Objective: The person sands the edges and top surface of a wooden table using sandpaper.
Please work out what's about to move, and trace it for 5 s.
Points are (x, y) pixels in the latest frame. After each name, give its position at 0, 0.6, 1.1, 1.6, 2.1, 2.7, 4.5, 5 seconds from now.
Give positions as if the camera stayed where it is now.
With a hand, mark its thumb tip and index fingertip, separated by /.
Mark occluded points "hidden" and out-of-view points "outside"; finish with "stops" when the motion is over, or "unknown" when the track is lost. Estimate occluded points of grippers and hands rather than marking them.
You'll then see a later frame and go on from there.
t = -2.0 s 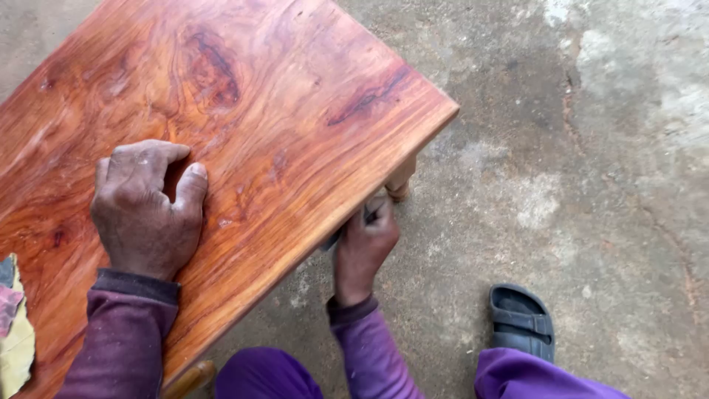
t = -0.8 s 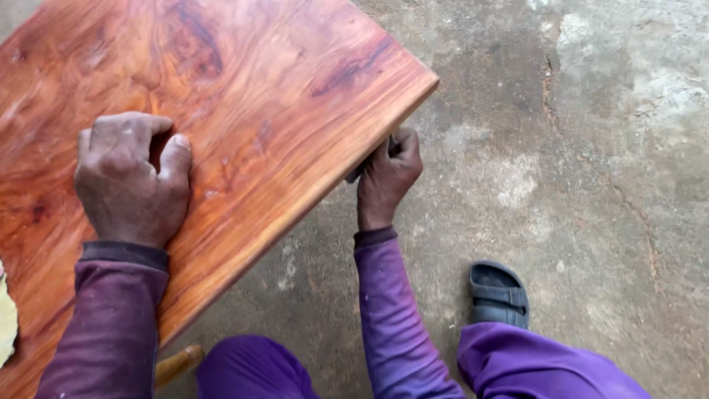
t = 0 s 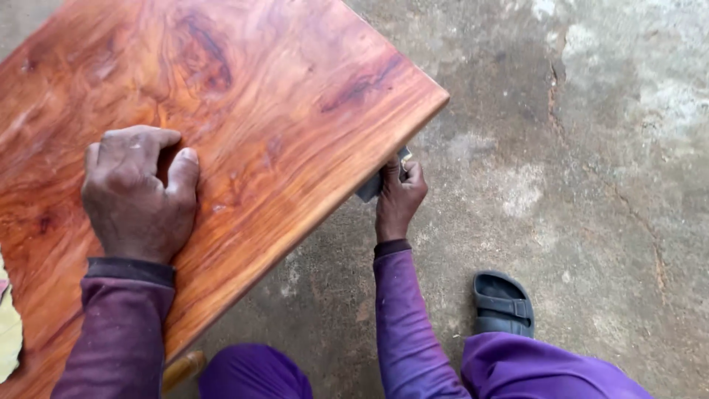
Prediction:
folded grey sandpaper piece: (374, 185) (370, 185) (380, 192) (384, 193) (387, 184) (391, 181) (411, 179) (412, 178)
left hand: (187, 151)/(173, 150) (185, 153)/(173, 151) (189, 158)/(179, 158) (199, 186)/(179, 176) (204, 240)/(176, 226) (198, 240)/(169, 229) (189, 246)/(164, 248) (183, 250)/(161, 250)
right hand: (394, 156)/(393, 176) (390, 148)/(391, 164) (397, 162)/(398, 182) (398, 161)/(406, 181) (400, 145)/(404, 162) (412, 143)/(415, 168) (420, 147)/(412, 161) (417, 140)/(409, 149)

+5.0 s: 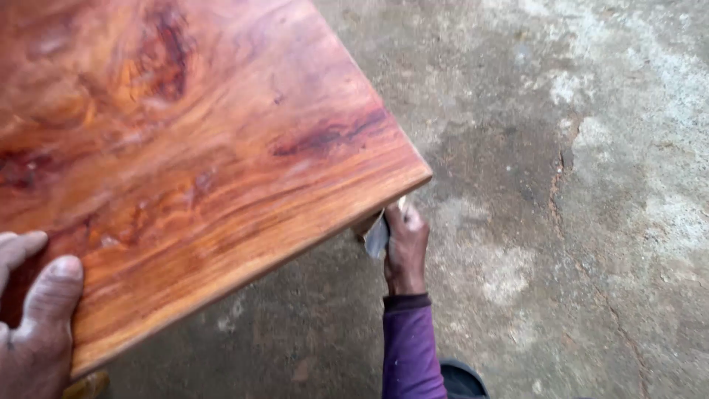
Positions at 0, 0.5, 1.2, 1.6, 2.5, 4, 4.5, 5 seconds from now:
folded grey sandpaper piece: (378, 234) (368, 228) (343, 238) (342, 244) (348, 246) (351, 245) (346, 249) (351, 245)
left hand: (68, 264)/(43, 257) (76, 259)/(45, 252) (86, 257)/(45, 249) (87, 260)/(46, 253) (84, 260)/(41, 256) (72, 270)/(21, 258) (75, 267)/(27, 263) (81, 268)/(30, 257)
right hand: (392, 195)/(383, 201) (390, 191)/(385, 204) (373, 194)/(375, 221) (369, 211)/(368, 228) (364, 221)/(371, 242) (370, 227)/(370, 242) (371, 223)/(369, 240) (370, 222)/(371, 233)

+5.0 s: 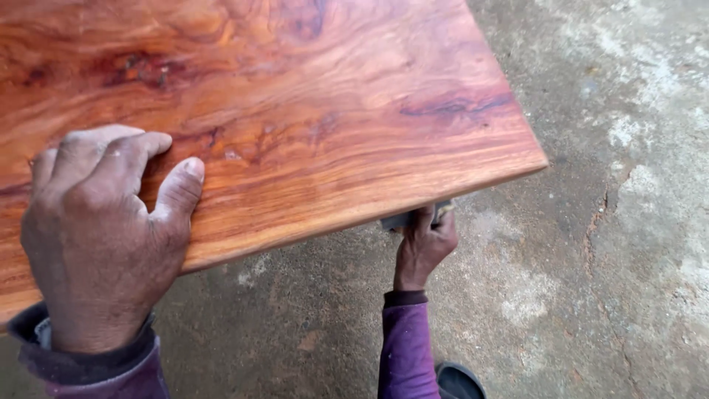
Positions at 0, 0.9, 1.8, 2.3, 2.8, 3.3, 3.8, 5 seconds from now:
folded grey sandpaper piece: (401, 219) (408, 214) (387, 199) (342, 228) (281, 254) (335, 236) (378, 215) (388, 214)
left hand: (194, 164)/(156, 141) (192, 160)/(159, 150) (155, 188)/(136, 180) outside (73, 208)/(53, 202) (77, 202)/(62, 195) (67, 206)/(40, 199) (63, 209)/(38, 210)
right hand: (429, 201)/(421, 213) (430, 188)/(430, 200) (399, 186)/(393, 211) (362, 220)/(352, 233) (324, 228)/(316, 241) (376, 205)/(363, 222) (407, 194)/(386, 217) (402, 194)/(381, 210)

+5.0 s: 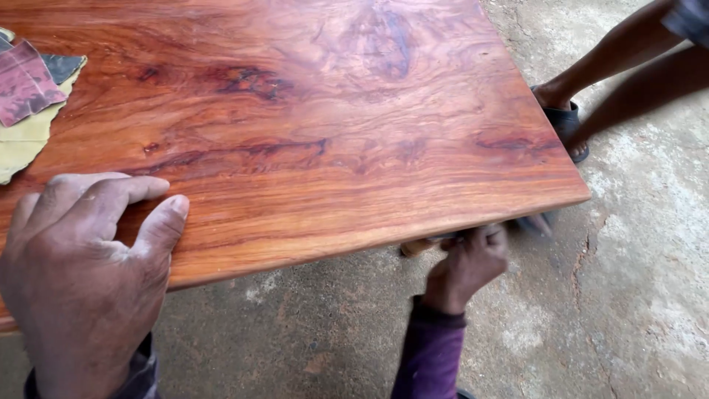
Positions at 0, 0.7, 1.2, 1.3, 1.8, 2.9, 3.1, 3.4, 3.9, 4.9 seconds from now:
folded grey sandpaper piece: (452, 235) (442, 237) (437, 239) (447, 237) (212, 299) (259, 292) (244, 297) (234, 297) (212, 303) (200, 275)
left hand: (179, 202)/(157, 201) (176, 200)/(152, 200) (178, 199)/(159, 195) (184, 198)/(163, 196) (196, 198)/(176, 201) (242, 282)/(252, 287) (224, 295)/(235, 299) (211, 291)/(222, 301) (188, 302)/(202, 316) (177, 267)/(182, 261)
right hand: (472, 217)/(442, 232) (433, 232)/(424, 219) (453, 218)/(436, 214) (457, 220)/(439, 220) (257, 264)/(239, 262) (436, 243)/(477, 220) (398, 229)/(463, 218) (319, 258)/(376, 232) (395, 226)/(456, 210) (350, 265)/(348, 238)

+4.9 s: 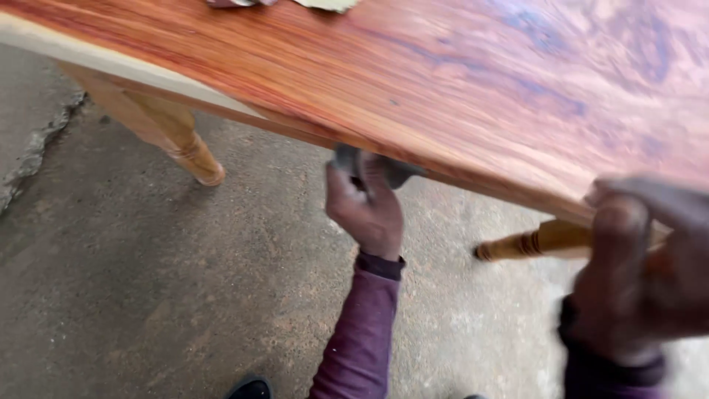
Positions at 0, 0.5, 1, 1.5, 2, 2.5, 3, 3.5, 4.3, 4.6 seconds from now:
folded grey sandpaper piece: (377, 167) (305, 137) (353, 144) (367, 137) (331, 119) (298, 105) (309, 111) (319, 122) (265, 107) (205, 89)
left hand: (372, 149)/(360, 149) (310, 124)/(267, 122) (360, 141)/(321, 130) (373, 140)/(336, 127) (344, 127)/(314, 127) (346, 117)/(296, 114) (371, 125)/(319, 110) (355, 125)/(298, 112) (282, 111)/(253, 108) (225, 100)/(219, 100)
right hand: (621, 207)/(611, 186) (449, 36)/outside (464, 60)/(466, 13) (473, 59)/(467, 10) (479, 55)/(471, 12) (481, 51)/(474, 4) (480, 44)/(473, 2) (487, 43)/(487, 6) (486, 40)/(485, 2) (489, 42)/(489, 10)

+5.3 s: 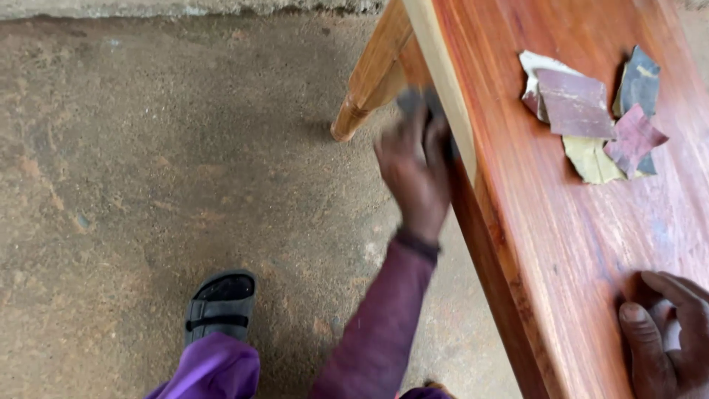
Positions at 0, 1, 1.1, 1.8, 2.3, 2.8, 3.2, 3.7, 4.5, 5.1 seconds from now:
folded grey sandpaper piece: (428, 114) (380, 107) (387, 166) (485, 244) (455, 217) (438, 167) (448, 188) (453, 191) (462, 203) (475, 211)
left hand: (433, 120)/(417, 94) (380, 102)/(377, 100) (393, 151)/(388, 150) (480, 225)/(480, 208) (455, 183)/(453, 160) (438, 141)/(425, 124) (448, 158)/(439, 137) (444, 163)/(440, 141) (450, 176)/(453, 152) (454, 190)/(462, 165)
right hand: (627, 304)/(647, 287) (614, 303)/(642, 276) (616, 305)/(644, 278) (620, 318)/(650, 287) (617, 321)/(649, 291) (617, 315)/(646, 287) (618, 319)/(647, 289) (616, 317)/(646, 290) stops

